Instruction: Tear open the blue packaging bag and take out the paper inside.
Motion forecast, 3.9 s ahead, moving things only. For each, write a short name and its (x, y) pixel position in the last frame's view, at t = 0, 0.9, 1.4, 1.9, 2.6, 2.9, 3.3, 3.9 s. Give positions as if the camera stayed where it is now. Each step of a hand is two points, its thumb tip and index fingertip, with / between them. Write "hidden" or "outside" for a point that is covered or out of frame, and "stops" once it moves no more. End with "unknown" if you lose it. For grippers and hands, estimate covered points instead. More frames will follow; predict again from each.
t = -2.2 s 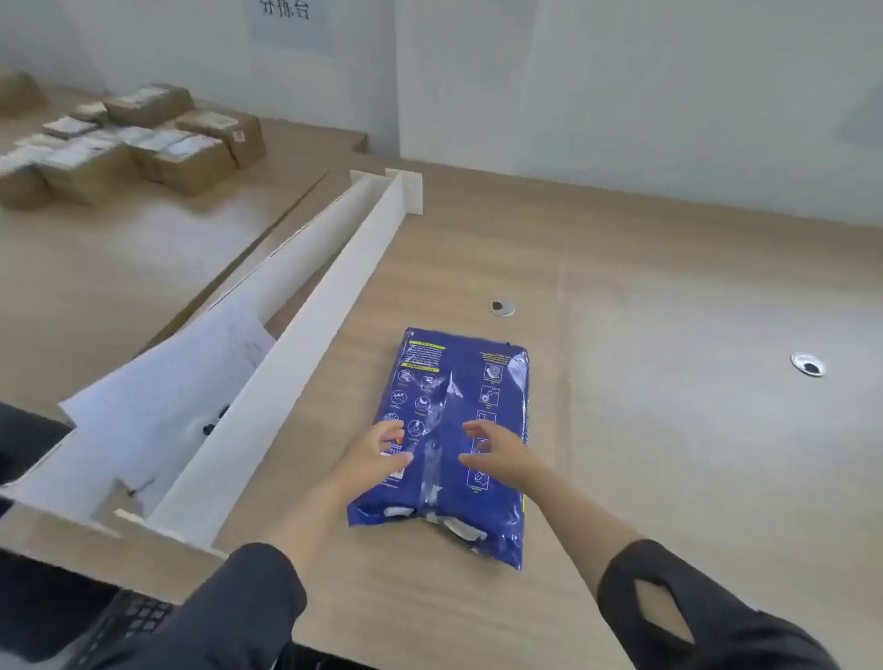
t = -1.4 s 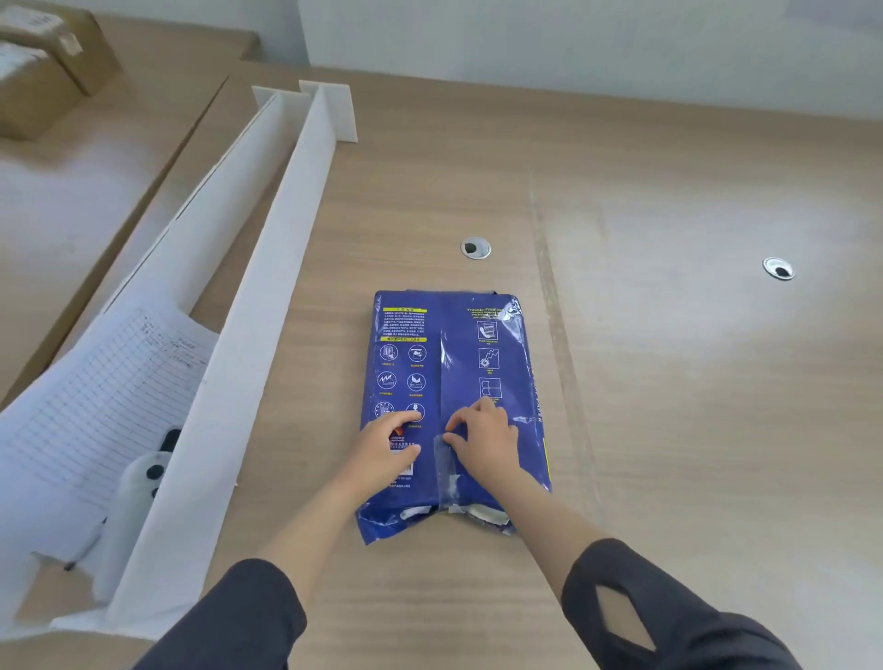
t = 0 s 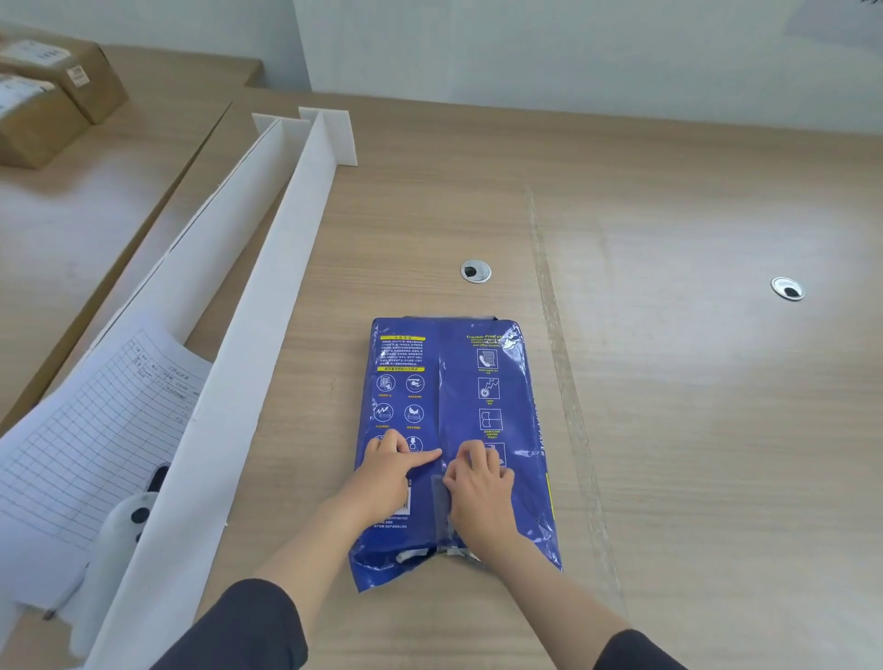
blue paper packaging bag: (450, 438) (450, 439) (455, 448) (456, 456) (462, 452) (461, 432) (459, 421) (464, 418)
clear tape strip: (441, 511) (446, 538) hidden hidden (446, 597) stops
left hand: (400, 466)/(437, 436) (411, 458)/(439, 435) (432, 483)/(438, 437) (443, 530)/(439, 469) (410, 496)/(427, 453) (339, 506)/(390, 486) (360, 549)/(382, 473) (408, 570)/(409, 497)
right hand: (451, 558)/(451, 513) (459, 571)/(456, 570) unknown

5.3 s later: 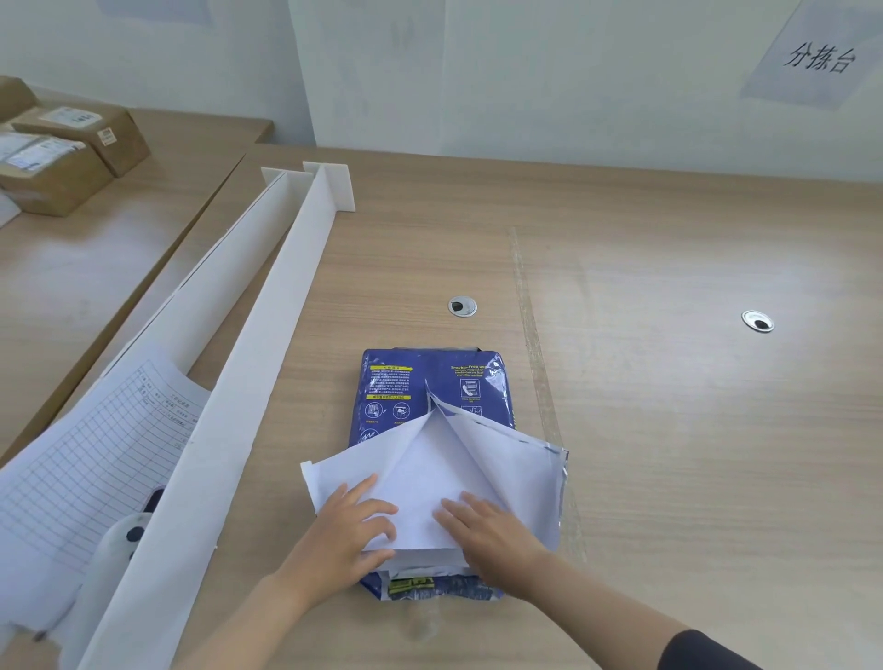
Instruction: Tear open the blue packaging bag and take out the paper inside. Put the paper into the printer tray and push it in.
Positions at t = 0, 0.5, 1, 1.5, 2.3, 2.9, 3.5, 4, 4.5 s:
stack of white paper: (428, 497) (427, 479) (437, 475) (446, 527) (665, 405) outside outside outside outside
left hand: (393, 554)/(385, 546) (342, 514)/(362, 611) (390, 487)/(409, 489) (385, 488)/(402, 497) unknown
right hand: (503, 651)/(455, 554) (499, 519)/(451, 494) (527, 489)/(441, 483) (601, 398)/(520, 421) (767, 533)/(731, 450) outside outside outside outside

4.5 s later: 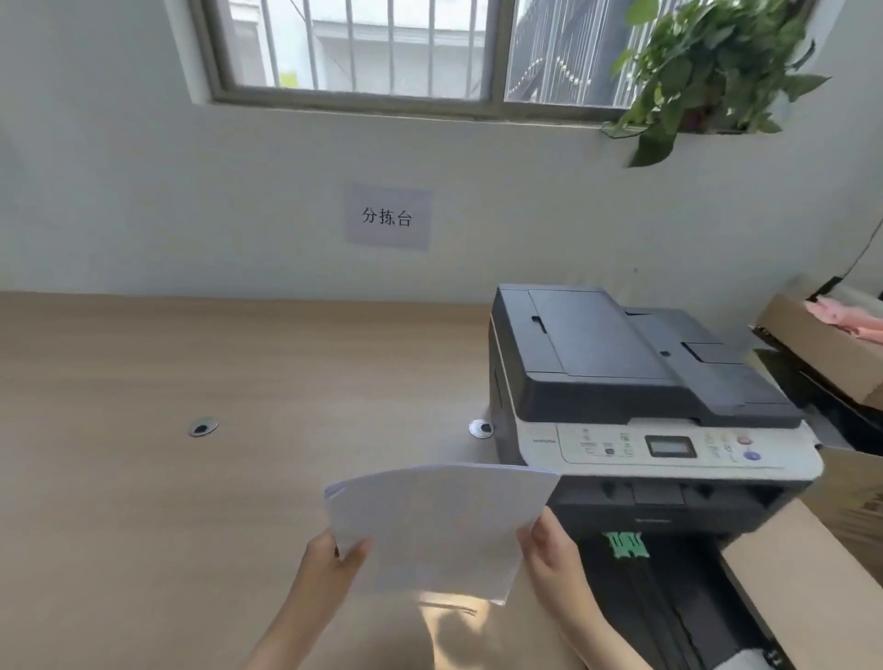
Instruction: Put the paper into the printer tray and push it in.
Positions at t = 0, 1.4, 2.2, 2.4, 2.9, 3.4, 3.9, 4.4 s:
stack of white paper: (436, 531) (436, 494) (746, 622) outside outside outside outside outside
left hand: (376, 532)/(377, 533) (352, 533)/(365, 514) (511, 526)/(528, 509) (596, 605)/(608, 590) outside outside outside/(631, 660) outside
right hand: (520, 532)/(507, 527) (504, 525)/(486, 508) (685, 524)/(672, 486) (756, 590)/(728, 545) outside (778, 661)/(734, 626) (775, 661)/(729, 612) (746, 657)/(717, 583)

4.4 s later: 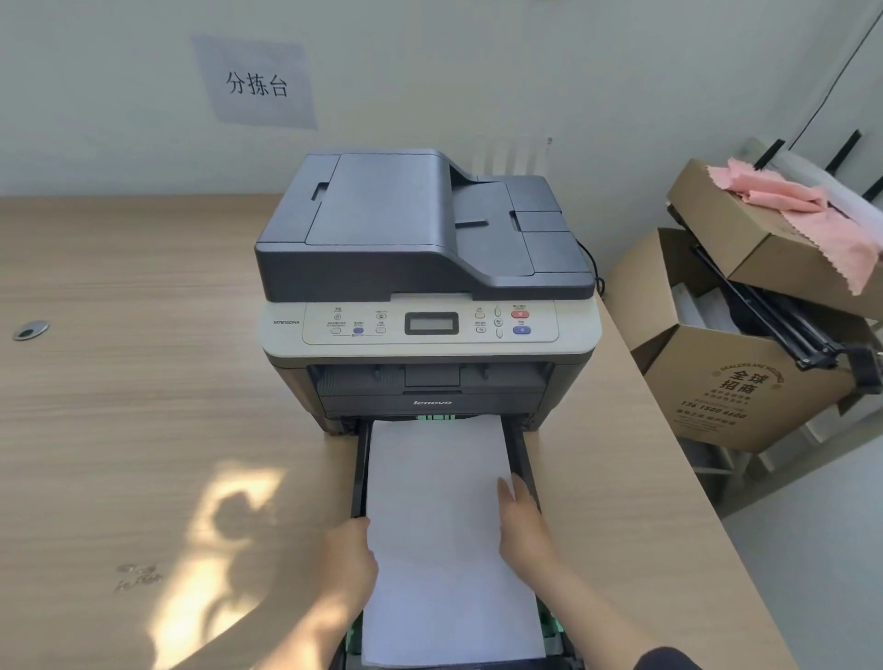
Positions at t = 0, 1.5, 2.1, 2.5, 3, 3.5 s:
stack of white paper: (444, 535) (420, 581) stops
black printer paper tray: (446, 546) (446, 546) (446, 546) (446, 546) (446, 534) (446, 522)
left hand: (354, 554)/(381, 543) (328, 623)/(334, 586) (337, 612)/(348, 597) (334, 607)/(360, 602) unknown
right hand: (514, 522)/(511, 459) (559, 590)/(551, 571) (544, 580)/(545, 572) (534, 593)/(537, 577) unknown

